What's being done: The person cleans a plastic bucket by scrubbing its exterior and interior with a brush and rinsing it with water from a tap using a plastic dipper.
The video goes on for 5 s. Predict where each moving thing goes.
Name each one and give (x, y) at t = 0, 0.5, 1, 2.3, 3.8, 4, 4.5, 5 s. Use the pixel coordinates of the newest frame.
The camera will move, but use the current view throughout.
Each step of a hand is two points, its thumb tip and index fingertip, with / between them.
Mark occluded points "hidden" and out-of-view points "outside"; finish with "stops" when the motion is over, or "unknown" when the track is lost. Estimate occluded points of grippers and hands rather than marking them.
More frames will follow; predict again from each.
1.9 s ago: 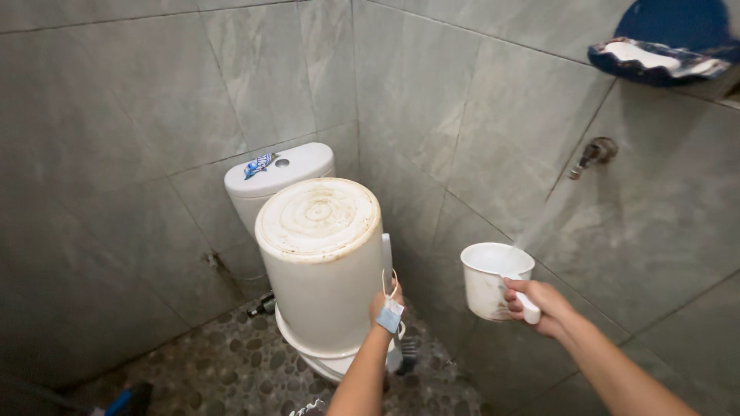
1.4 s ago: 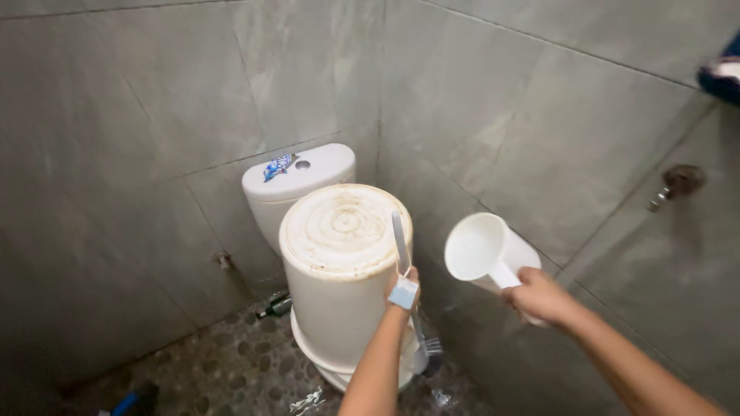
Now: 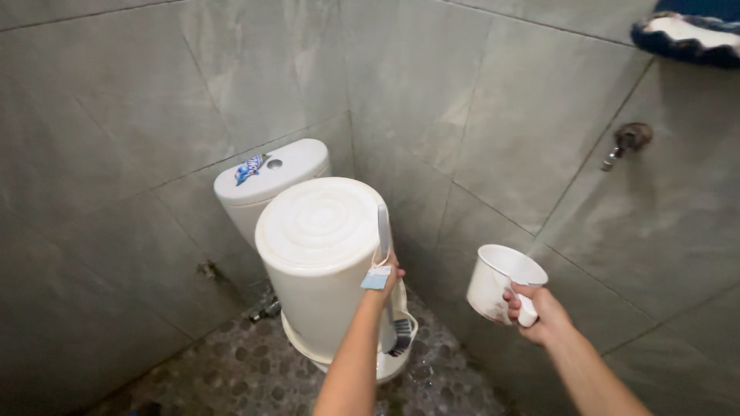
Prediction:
white plastic water dipper: (505, 284) (525, 275) (529, 271) (535, 266) (537, 50) (548, 56) (590, 61) (450, 76)
gray long-handled scrub brush: (388, 277) (400, 294) (403, 299) (408, 293) (402, 247) (414, 252) (413, 260) (382, 229)
left hand: (393, 246)/(399, 258) (411, 268)/(408, 273) (413, 275)/(410, 295) (418, 274)/(414, 280) (401, 213)/(410, 231) (414, 220)/(419, 235) (415, 226)/(419, 244) (359, 191)/(385, 213)
right hand: (514, 285)/(511, 287) (530, 274)/(525, 278) (544, 269)/(537, 273) (542, 276)/(537, 277) (610, 150)/(618, 130) (627, 154)/(631, 130) (666, 160)/(663, 119) (524, 165)/(524, 138)

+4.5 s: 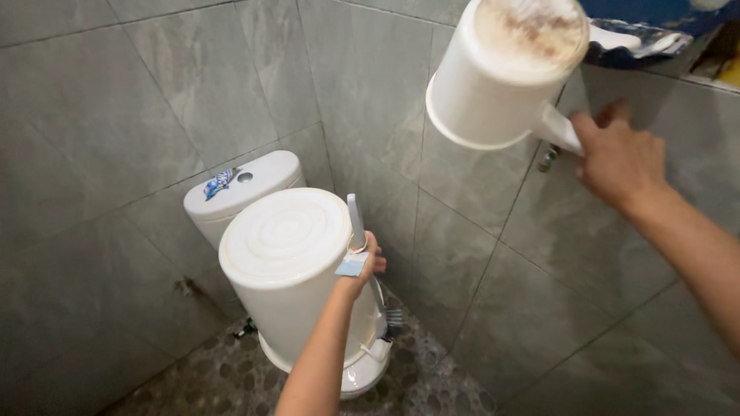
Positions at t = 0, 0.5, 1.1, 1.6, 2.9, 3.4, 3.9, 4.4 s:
white plastic water dipper: (506, 72) (381, 89) (328, 146) (272, 151) (250, 139) stops
gray long-handled scrub brush: (370, 266) (334, 237) (274, 220) (187, 217) (361, 212) (394, 251) (387, 275) (383, 297)
left hand: (370, 233)/(377, 250) (308, 201)/(338, 221) (213, 196)/(264, 203) (124, 207)/(177, 204) (333, 255)/(303, 216) (338, 250)/(315, 221) stops
right hand: (580, 161)/(573, 124) (456, 171)/(455, 145) (348, 176)/(358, 173) (284, 165)/(296, 167) (365, 220)/(371, 225) (426, 281)/(433, 284) (411, 311)/(420, 309) (404, 337)/(406, 319)

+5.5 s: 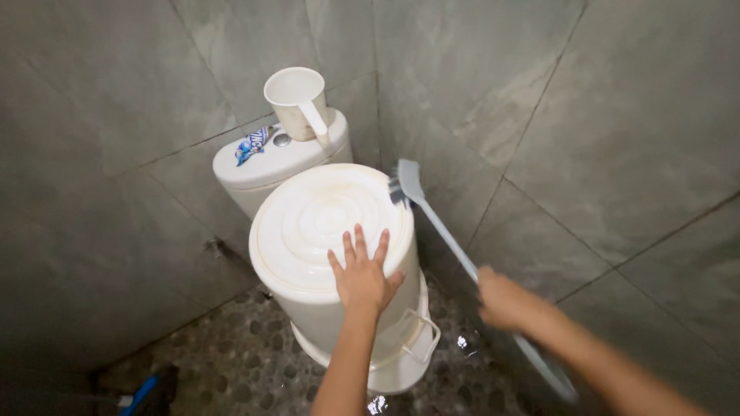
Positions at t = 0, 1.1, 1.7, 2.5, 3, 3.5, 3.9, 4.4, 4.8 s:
gray long-handled scrub brush: (474, 275) (429, 207) (415, 211) (390, 262) (330, 266) (321, 265) (429, 267) (483, 280) (477, 292)
left hand: (400, 277)/(383, 231) (401, 271)/(384, 223) (400, 270)/(384, 223) (301, 271)/(250, 281) (316, 281)/(254, 280) (323, 293)/(247, 285) (305, 304)/(254, 274) (317, 276)/(286, 261) (318, 279)/(285, 261)
right hand: (484, 307)/(486, 287) (452, 223)/(454, 219) (441, 231)/(443, 223) (442, 282)/(444, 280) (380, 288)/(377, 277) (378, 297)/(373, 283) (499, 280)/(526, 307) (555, 291)/(561, 296) (525, 298)/(532, 298)

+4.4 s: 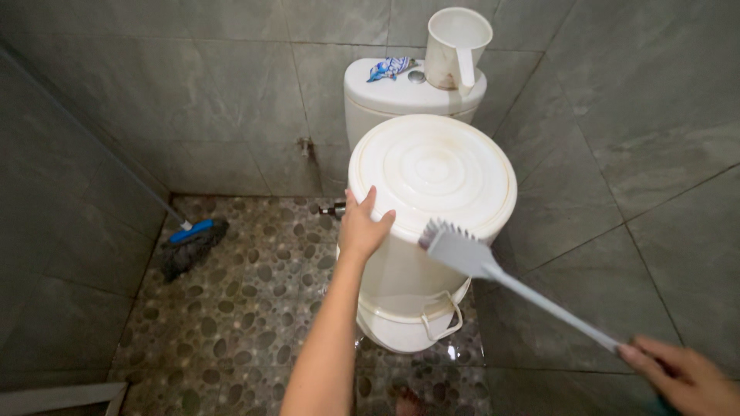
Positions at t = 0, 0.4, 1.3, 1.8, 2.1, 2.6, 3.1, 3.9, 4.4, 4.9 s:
large white plastic bucket: (425, 210) (425, 210) (425, 210) (425, 210) (425, 210) (425, 210) (425, 210) (425, 210) (425, 210) (459, 194)
gray long-handled scrub brush: (543, 304) (535, 311) (521, 295) (527, 265) (447, 229) (437, 192) (474, 176) (492, 204) (530, 208) (627, 232)
left hand: (393, 213)/(371, 185) (393, 216)/(370, 185) (393, 215)/(370, 184) (393, 211)/(372, 182) (392, 207)/(346, 170) (402, 226)/(352, 169) (391, 224)/(348, 166) (345, 247)/(359, 261) (347, 244)/(369, 255) (357, 230)/(369, 246)
right hand: (621, 356)/(623, 363) (587, 343)/(593, 348) (581, 328)/(582, 338) (593, 310)/(591, 324) (479, 253)/(501, 268) (448, 212)/(473, 225) (477, 191)/(490, 219) (502, 245)/(516, 258) (544, 257)/(551, 271) (610, 271)/(613, 293)

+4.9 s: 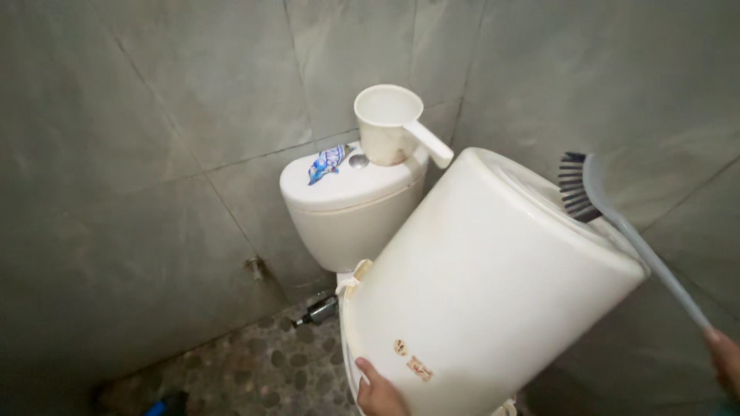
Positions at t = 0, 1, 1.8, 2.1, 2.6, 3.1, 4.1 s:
large white plastic bucket: (480, 295) (555, 366) (495, 350) (503, 347) (507, 346) (510, 348) (596, 379)
gray long-handled scrub brush: (657, 266) (476, 346) (449, 345) (452, 334) (438, 347) (446, 365) (475, 375)
left hand: (360, 359)/(379, 369) (400, 319)/(391, 336) (411, 323)/(384, 314) (416, 323)/(396, 320) (417, 323)/(401, 316) (419, 317)/(402, 311) (443, 377)/(405, 368)
right hand: (668, 319)/(676, 338) (521, 409)/outside (481, 405)/outside (447, 325)/(448, 365) (435, 346)/(440, 386) (450, 387)/outside (470, 399)/(484, 387)

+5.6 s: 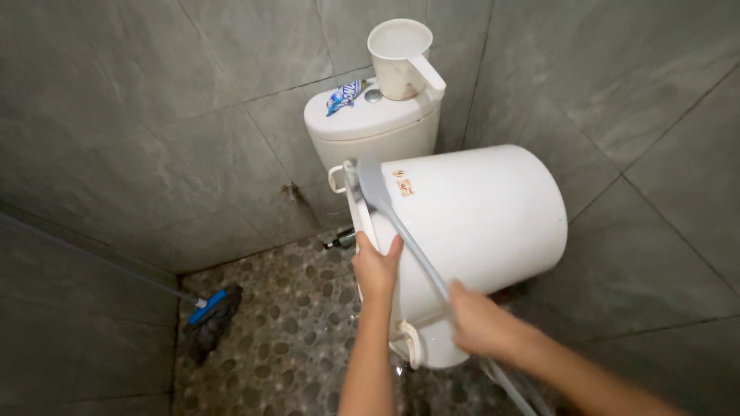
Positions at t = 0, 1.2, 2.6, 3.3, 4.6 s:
large white plastic bucket: (453, 229) (441, 212) (419, 216) (421, 233) (425, 243)
gray long-handled scrub brush: (437, 281) (417, 242) (397, 263) (460, 284) (454, 299)
left hand: (400, 239)/(371, 241) (400, 282)/(391, 273) (377, 290)/(372, 281) (391, 291)/(352, 281) (379, 327)/(322, 308)
right hand: (460, 325)/(455, 297) (430, 279)/(435, 258) (425, 295)/(423, 284) (504, 320)/(510, 332) (504, 326)/(510, 335)

